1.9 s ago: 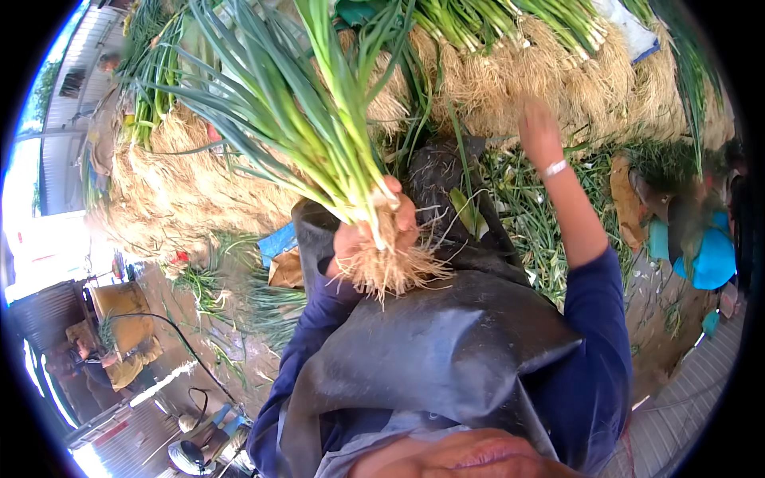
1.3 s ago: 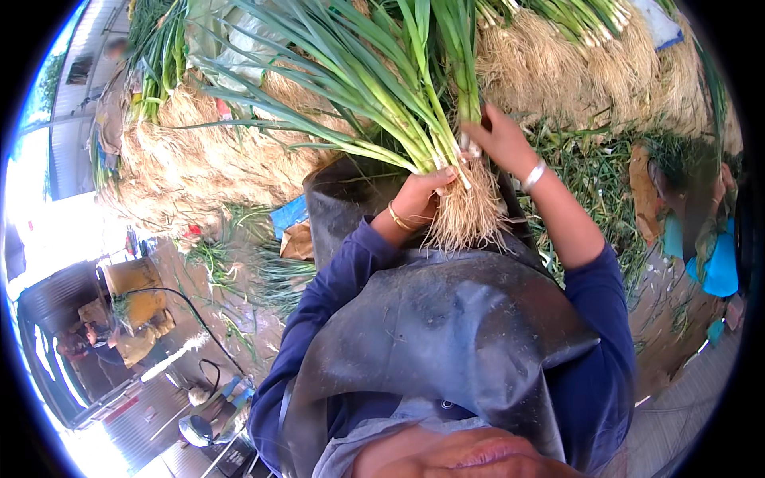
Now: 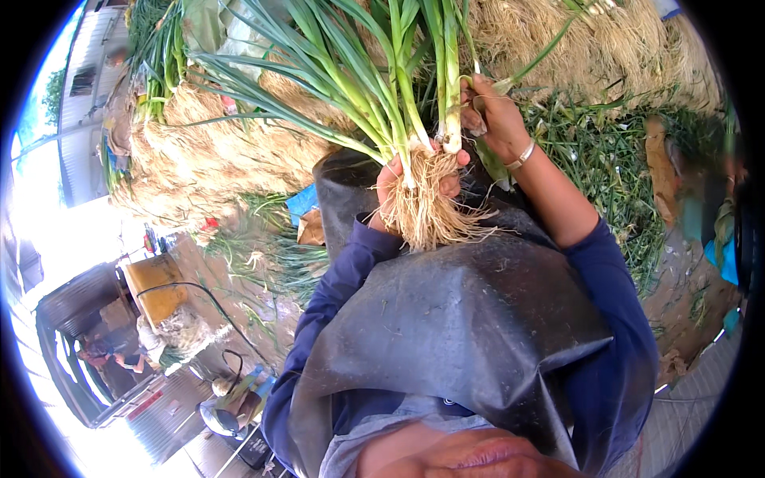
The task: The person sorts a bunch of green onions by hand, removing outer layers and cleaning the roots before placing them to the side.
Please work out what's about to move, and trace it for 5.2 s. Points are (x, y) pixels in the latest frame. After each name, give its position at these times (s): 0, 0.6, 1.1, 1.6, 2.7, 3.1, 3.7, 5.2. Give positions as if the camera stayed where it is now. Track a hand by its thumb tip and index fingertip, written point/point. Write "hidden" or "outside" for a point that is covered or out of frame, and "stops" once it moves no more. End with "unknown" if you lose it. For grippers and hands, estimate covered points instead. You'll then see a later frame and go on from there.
bunch of green onions: (388, 102) (390, 105) (409, 104) (406, 107) (388, 93) (393, 96) (393, 83) (419, 94)
left hand: (392, 154)/(437, 141) (401, 152)/(445, 132) (437, 153)/(463, 146) (434, 148)/(460, 144) (412, 154)/(452, 130) (415, 148)/(451, 136) (414, 138)/(455, 131) (442, 146)/(470, 136)
right hand: (476, 67)/(458, 76) (493, 157)/(496, 149) (494, 122)/(493, 114) (506, 155)/(508, 162) (473, 101)/(469, 109) (483, 154)/(493, 170) (491, 142)/(495, 154) (519, 102)/(516, 86)

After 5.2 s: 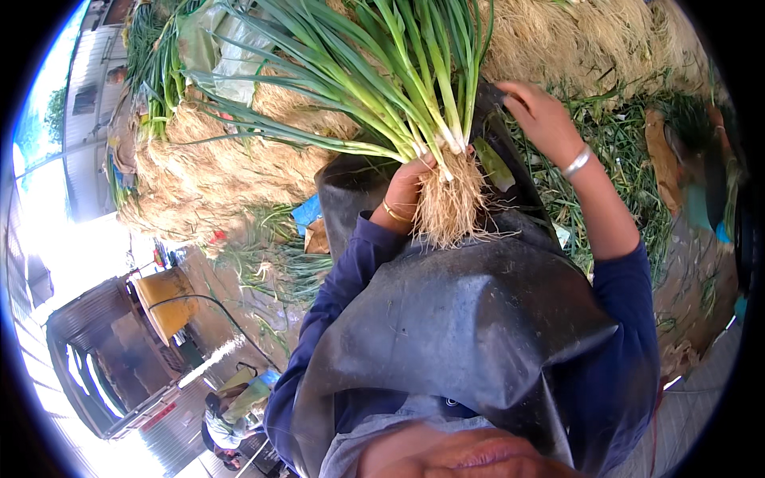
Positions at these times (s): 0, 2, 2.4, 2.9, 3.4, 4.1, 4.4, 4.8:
bunch of green onions: (406, 102) (384, 140) (310, 253) (256, 396) (291, 310) (338, 271) (317, 289) hidden
left hand: (432, 151)/(459, 139) (419, 185)/(446, 172) (306, 292)/(327, 272) (246, 372)/(246, 357) (292, 299)/(291, 285) (382, 238)/(387, 230) (357, 255)/(364, 250) (287, 219)/(282, 215)
right hand: (507, 101)/(503, 85) (508, 177)/(507, 153) (632, 102)/(622, 99) (550, 115)/(551, 118) (585, 109)/(587, 112) (633, 124)/(630, 123) (586, 72)/(593, 63) unknown

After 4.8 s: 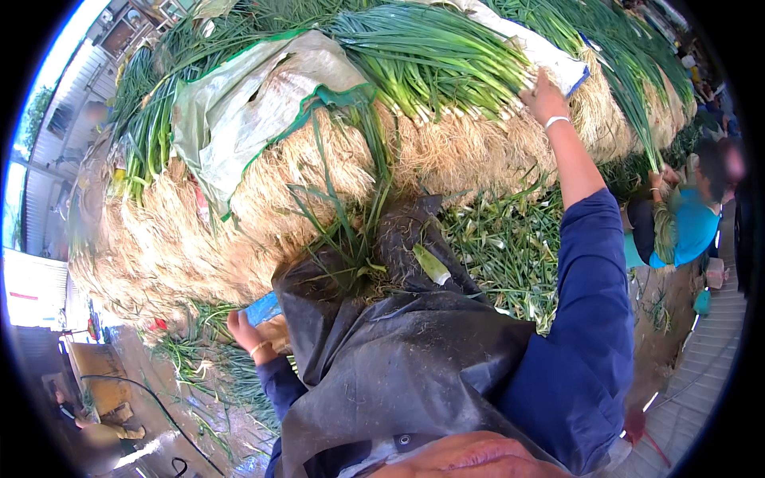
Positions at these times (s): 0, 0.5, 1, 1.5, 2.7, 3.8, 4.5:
second bunch of green onions: hidden (412, 164) (410, 171) (404, 173) (392, 192) (422, 190) (423, 196)
left hand: (244, 310)/(239, 306) (448, 228)/(453, 221) (418, 221)/(420, 214) (413, 216)/(421, 226) (391, 211)/(401, 233) (445, 239)/(435, 231) (439, 242)/(441, 238)
right hand: (531, 90)/(547, 71) (435, 196)/(434, 201) (507, 243)/(504, 247) (509, 93)/(518, 90) (527, 262)/(533, 258) (442, 199)/(455, 200) (432, 195)/(445, 199)

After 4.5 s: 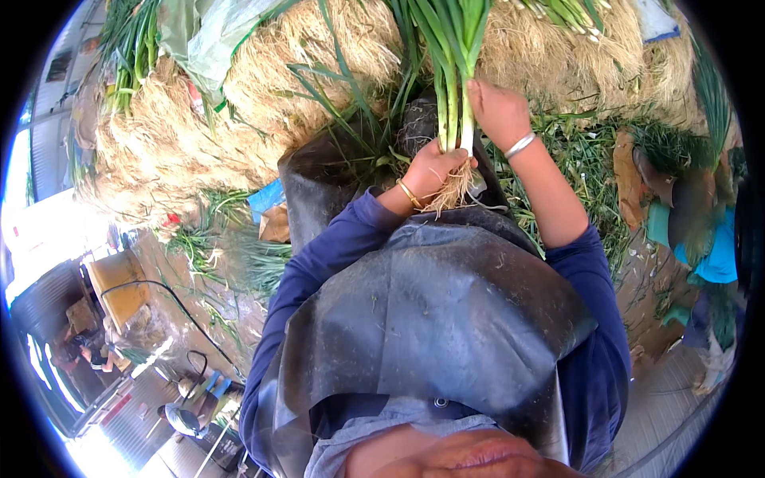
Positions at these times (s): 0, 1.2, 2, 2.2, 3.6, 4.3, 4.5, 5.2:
second bunch of green onions: (453, 90) (456, 65) (453, 83) (449, 81) (420, 88) (435, 91) (433, 90) (436, 97)
left hand: (465, 150)/(469, 145) (469, 156)/(466, 144) (463, 142)/(476, 144) (463, 144)/(471, 150) (444, 163)/(446, 155) (450, 144)/(460, 142) (440, 133)/(457, 127) (446, 142)/(471, 126)
right hand: (465, 90)/(480, 99) (466, 112)/(478, 115) (468, 170)/(460, 162) (514, 163)/(507, 146) (499, 30)/(507, 8) (494, 94)/(491, 106) (534, 137)/(527, 144) (541, 200)/(541, 202)

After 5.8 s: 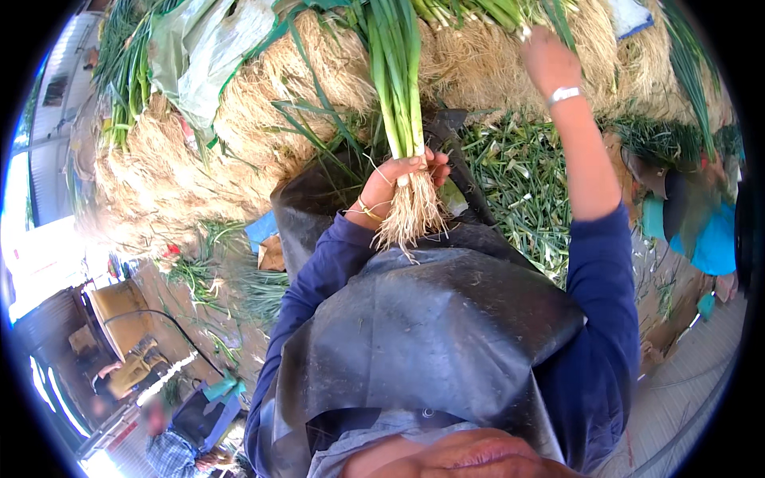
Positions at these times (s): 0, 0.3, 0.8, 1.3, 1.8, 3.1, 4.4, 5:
second bunch of green onions: (400, 114) (417, 117) (421, 125) (422, 125) (442, 137) (394, 147) (348, 114) (371, 132)
left hand: (422, 159)/(433, 157) (436, 160)/(450, 155) (432, 173)/(443, 168) (433, 168)/(443, 168) (456, 186)/(462, 182) (399, 192)/(433, 175) (411, 182)/(427, 165) (414, 187)/(424, 169)
right hand: (532, 43)/(543, 41) (471, 169)/(480, 164) (489, 95)/(484, 93) (493, 149)/(489, 149) (490, 178)/(476, 180) (559, 276)/(567, 259) (434, 131)/(432, 138) (521, 164)/(522, 184)

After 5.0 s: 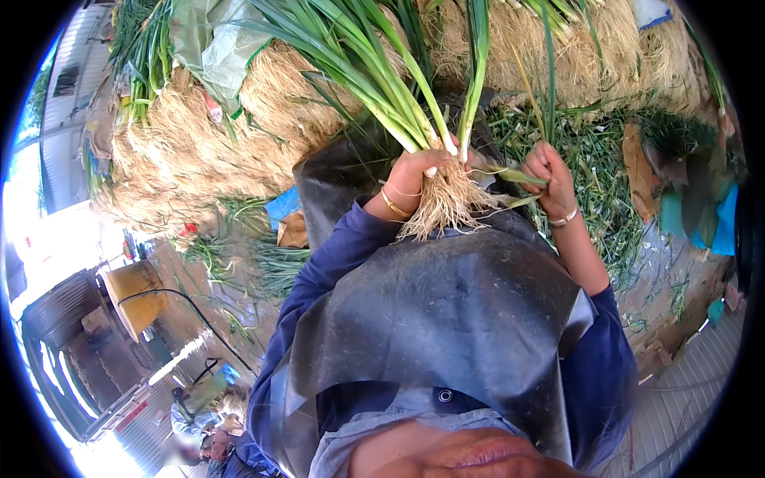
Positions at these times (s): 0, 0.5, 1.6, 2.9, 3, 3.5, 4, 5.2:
second bunch of green onions: (404, 102) (414, 102) (406, 91) (424, 100) (423, 98) (426, 97) (426, 100) (406, 77)
left hand: (446, 156)/(456, 140) (468, 162)/(479, 151) (438, 147)/(462, 134) (425, 140)/(452, 136) (418, 138)/(451, 132) (425, 136)/(452, 136) (427, 138)/(451, 136) (432, 150)/(457, 127)
right hand: (549, 142)/(549, 161) (469, 102)/(483, 103) (529, 38)/(538, 39) (475, 118)/(466, 115) (480, 109)/(466, 111) (484, 89)/(477, 92) (547, 188)/(554, 165) (450, 105)/(449, 70)

